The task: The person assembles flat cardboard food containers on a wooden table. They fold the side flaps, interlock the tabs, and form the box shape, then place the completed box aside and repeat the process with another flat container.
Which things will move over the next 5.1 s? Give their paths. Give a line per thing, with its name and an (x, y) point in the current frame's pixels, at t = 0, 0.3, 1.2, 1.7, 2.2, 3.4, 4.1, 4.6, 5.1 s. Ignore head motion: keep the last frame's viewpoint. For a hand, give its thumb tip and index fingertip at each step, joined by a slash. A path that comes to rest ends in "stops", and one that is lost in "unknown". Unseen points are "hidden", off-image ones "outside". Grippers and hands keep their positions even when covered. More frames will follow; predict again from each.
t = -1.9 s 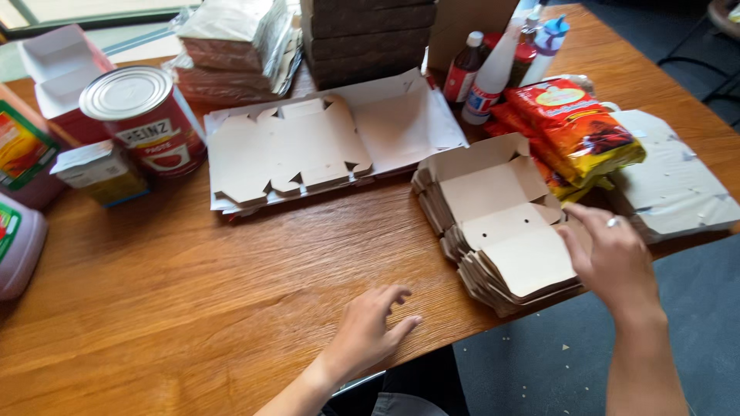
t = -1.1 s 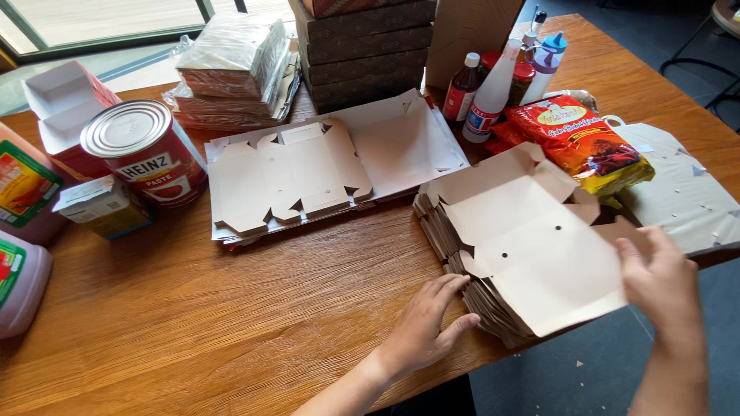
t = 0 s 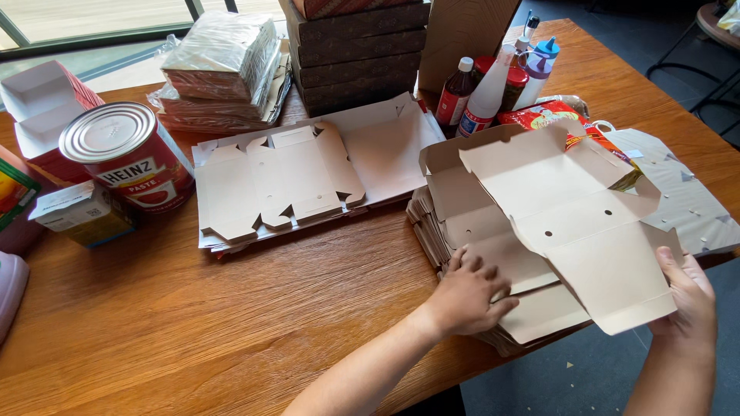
brown cardboard food container: (575, 225) (486, 219) (312, 314) (321, 310) (319, 309) (311, 318) (328, 324) (335, 325) (315, 331)
left hand: (519, 296)/(515, 270) (456, 305)/(471, 294) (336, 396)/(324, 394) (315, 394)/(314, 394) (323, 413)/(332, 382) (267, 413)/(281, 413) outside/(325, 404) outside outside/(346, 412)
right hand: (660, 249)/(660, 238) (572, 245)/(576, 225) (383, 347)/(384, 298) (370, 371)/(375, 369) (367, 388)/(339, 379) (402, 355)/(379, 341) (349, 385)/(345, 388) outside/(345, 399) outside/(343, 381)

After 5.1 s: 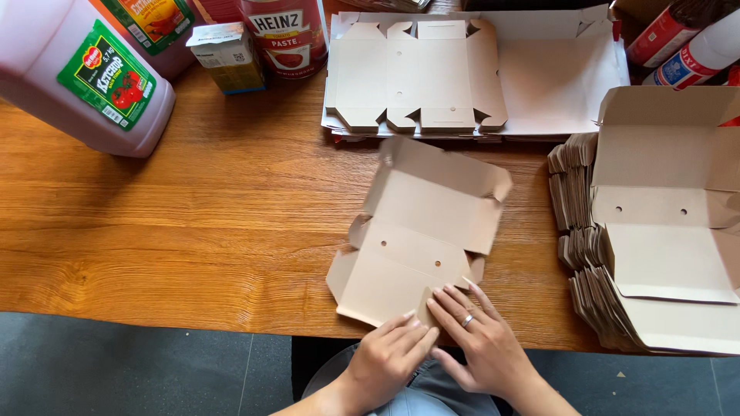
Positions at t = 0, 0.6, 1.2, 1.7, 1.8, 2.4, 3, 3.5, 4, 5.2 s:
brown cardboard food container: (416, 245) (412, 247) (415, 246) (414, 250) (413, 249) (413, 250) (417, 257) (419, 265) (414, 265) (412, 251)
left hand: (423, 343)/(431, 330) (395, 341)/(380, 299) (415, 361)/(392, 303) (377, 272)/(370, 257) (382, 275)/(376, 258) (375, 291)/(382, 267) (352, 252)/(347, 255) (378, 239)/(377, 220) (376, 244)/(369, 218) (373, 232)/(367, 211)
right hand: (431, 344)/(434, 301) (444, 335)/(452, 292) (458, 333)/(455, 287) (461, 258)/(465, 250) (451, 263)/(456, 245) (450, 279)/(446, 255) (472, 233)/(486, 218) (442, 232)/(445, 203) (441, 228)/(432, 208) (445, 218)/(438, 208)

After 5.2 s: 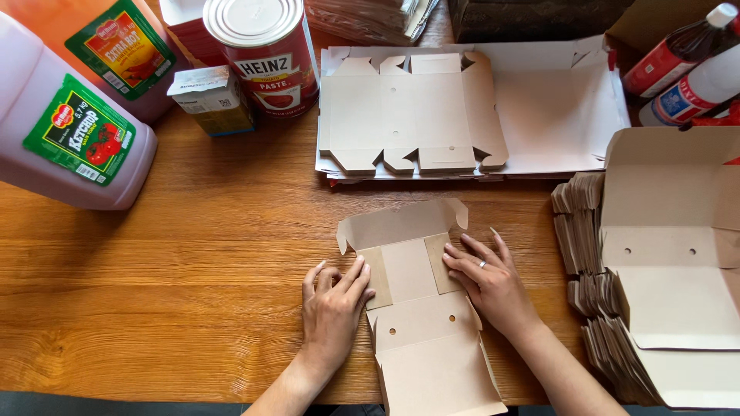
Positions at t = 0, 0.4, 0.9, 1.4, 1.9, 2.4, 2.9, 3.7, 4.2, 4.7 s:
brown cardboard food container: (420, 314) (420, 328) (428, 343) (439, 351) (432, 355) (430, 352) (433, 352) (447, 349) (440, 331) (431, 332)
left hand: (375, 291)/(368, 268) (364, 247)/(314, 223) (357, 289)/(346, 221) (379, 292)/(395, 285) (414, 323)/(404, 301) (418, 311)/(401, 267) (389, 313)/(372, 269) (385, 268)/(379, 257) (370, 251)/(378, 245) (374, 239)/(372, 237)
right hand: (452, 272)/(443, 261) (448, 230)/(472, 195) (461, 244)/(451, 206) (460, 263)/(443, 259) (436, 302)/(417, 271) (441, 294)/(431, 266) (462, 295)/(461, 262) (463, 257)/(460, 234) (462, 237)/(458, 222) (457, 220)/(456, 215)

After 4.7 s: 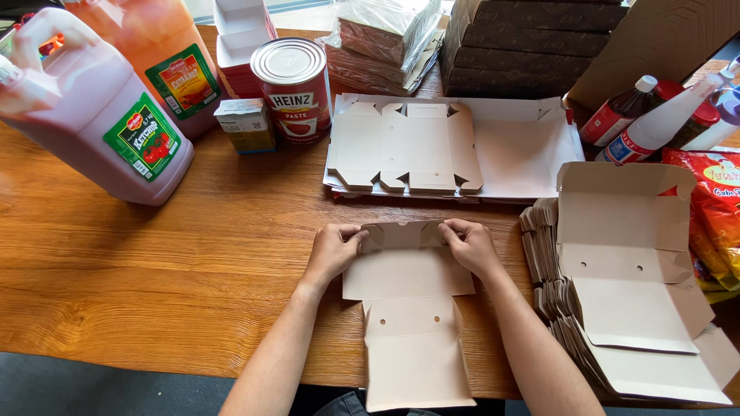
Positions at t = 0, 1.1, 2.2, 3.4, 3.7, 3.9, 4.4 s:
brown cardboard food container: (409, 314) (407, 318) (413, 309) (411, 275) (408, 273) stops
left hand: (366, 236)/(365, 235) (364, 244)/(368, 238) (413, 411)/(399, 334) (389, 290)/(372, 244) (394, 315)/(404, 308) (391, 328)/(410, 305) (400, 341)/(396, 303)
right hand: (438, 229)/(437, 226) (441, 242)/(442, 236) outside/(427, 334) (449, 291)/(461, 266) (445, 297)/(450, 271) (434, 320)/(415, 306) (427, 333)/(424, 306)

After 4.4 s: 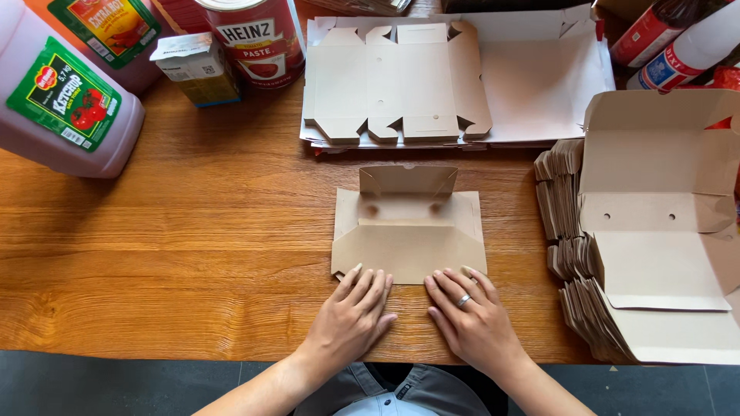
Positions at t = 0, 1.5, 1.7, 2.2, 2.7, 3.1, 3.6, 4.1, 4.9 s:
brown cardboard food container: (408, 237) (408, 264) (407, 263) (406, 266) (423, 288) (428, 301) (437, 313) (435, 324) (442, 325)
left hand: (399, 317)/(392, 276) (335, 329)/(376, 288) (341, 323)/(369, 306) (370, 214)/(350, 186) (339, 265)/(333, 241) (407, 227)/(408, 181) (401, 244)/(409, 246) (405, 248)/(408, 261) (407, 242)/(412, 252)
right hand: (428, 308)/(423, 280) (485, 323)/(442, 287) (501, 313)/(458, 284) (474, 249)/(480, 223) (479, 253)/(472, 238) (467, 252)/(466, 243) (472, 249)/(473, 242) (450, 260)/(449, 258) (452, 257)/(450, 254)

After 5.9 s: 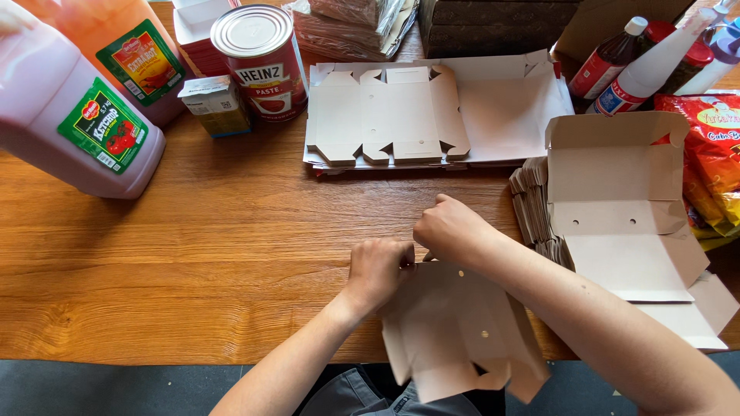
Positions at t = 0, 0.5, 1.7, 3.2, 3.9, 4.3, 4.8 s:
brown cardboard food container: (460, 317) (467, 295) (472, 282) (472, 282) (465, 282) (458, 240) (437, 230)
left hand: (412, 269)/(406, 263) (407, 259)/(404, 257) (408, 250)/(405, 247) (404, 253)/(409, 245) (396, 261)/(400, 249) (389, 272)/(388, 264) (386, 269)/(398, 266)
right hand: (432, 243)/(435, 244) (428, 237)/(426, 244) (419, 237)/(415, 240) (421, 239)/(409, 237) (414, 249)/(408, 249) (418, 262)/(395, 253) (416, 295)/(430, 273)

